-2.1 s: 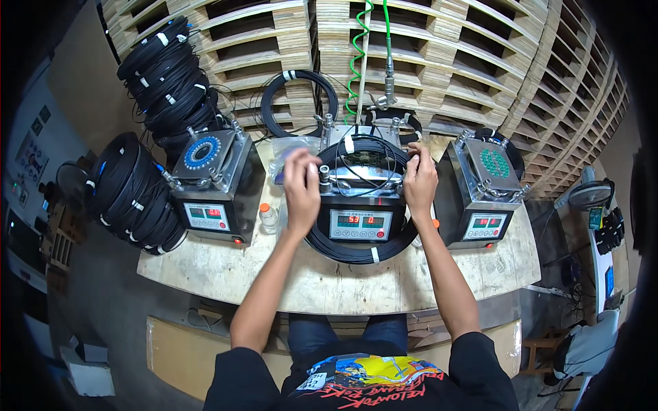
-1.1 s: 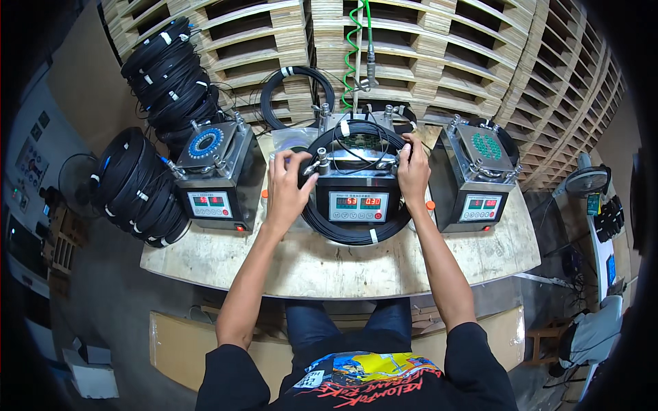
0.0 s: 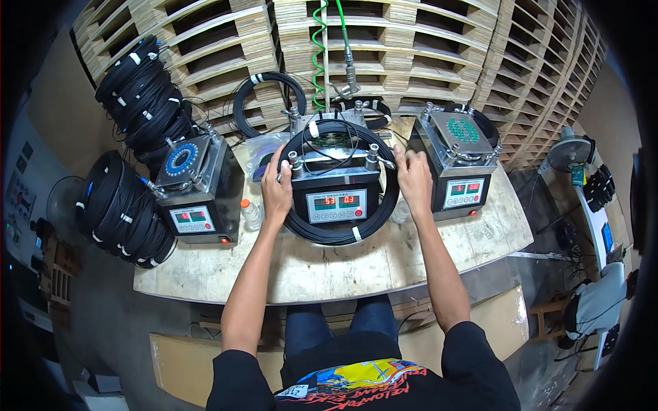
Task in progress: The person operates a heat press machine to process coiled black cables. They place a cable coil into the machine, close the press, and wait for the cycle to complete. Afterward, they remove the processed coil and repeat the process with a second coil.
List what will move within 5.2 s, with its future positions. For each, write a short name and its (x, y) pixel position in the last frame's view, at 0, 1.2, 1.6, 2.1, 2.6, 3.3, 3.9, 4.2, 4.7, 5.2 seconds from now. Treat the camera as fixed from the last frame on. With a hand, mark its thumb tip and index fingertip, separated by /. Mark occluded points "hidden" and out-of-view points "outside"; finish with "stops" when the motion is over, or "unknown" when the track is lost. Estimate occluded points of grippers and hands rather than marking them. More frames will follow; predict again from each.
left hand: (287, 161)/(284, 147) (287, 161)/(282, 147) (286, 161)/(278, 148) (287, 178)/(283, 173) (273, 125)/(273, 136) (287, 110)/(284, 110) (301, 102)/(280, 101) (305, 107)/(284, 103) (292, 119)/(280, 95) (291, 121)/(283, 98)
right hand: (394, 157)/(404, 160) (353, 213)/(359, 196) (354, 211)/(361, 197) (384, 164)/(391, 163) (390, 121)/(391, 127) (363, 101)/(362, 104) (350, 97)/(359, 96) (347, 99)/(358, 95) (361, 111)/(362, 91) (362, 112)/(357, 94)

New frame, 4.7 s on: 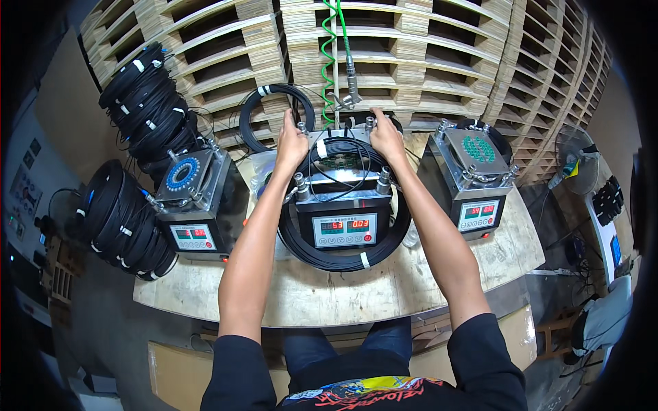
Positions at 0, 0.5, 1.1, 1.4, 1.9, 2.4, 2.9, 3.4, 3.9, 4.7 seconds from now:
left hand: (299, 135)/(287, 109) (298, 138)/(290, 113) (298, 137)/(294, 118) (299, 138)/(295, 117) (300, 136)/(295, 117) (299, 129)/(293, 118) (299, 129)/(293, 114) (302, 126)/(296, 119) (302, 121)/(299, 120) (308, 126)/(303, 118)
right hand: (372, 128)/(373, 107) (373, 129)/(368, 109) (371, 127)/(368, 104) (371, 127)/(373, 104) (372, 128)/(370, 103) (371, 129)/(370, 106) (369, 128)/(370, 108) (369, 127)/(367, 109) (365, 124)/(365, 111) (365, 125)/(362, 113)

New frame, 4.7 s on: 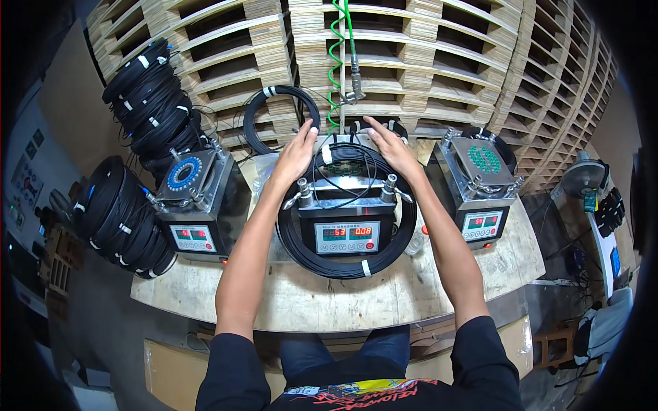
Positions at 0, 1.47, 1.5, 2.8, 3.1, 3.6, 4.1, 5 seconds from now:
left hand: (313, 129)/(308, 121) (316, 142)/(305, 121) (316, 142)/(304, 121) (304, 142)/(298, 120) (303, 139)/(299, 120) (304, 135)/(300, 119) stops

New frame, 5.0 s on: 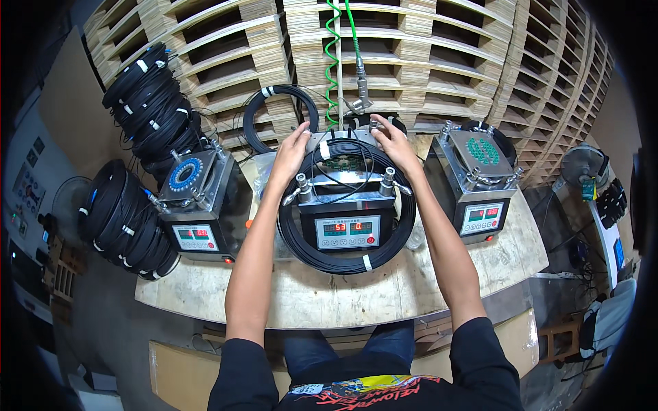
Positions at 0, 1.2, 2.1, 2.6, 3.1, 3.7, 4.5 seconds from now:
left hand: (306, 132)/(306, 122) (304, 131)/(300, 116) (308, 121)/(302, 122) (313, 119)/(303, 118) (320, 128)/(305, 119) (317, 130)/(302, 120) (308, 139)/(303, 120)

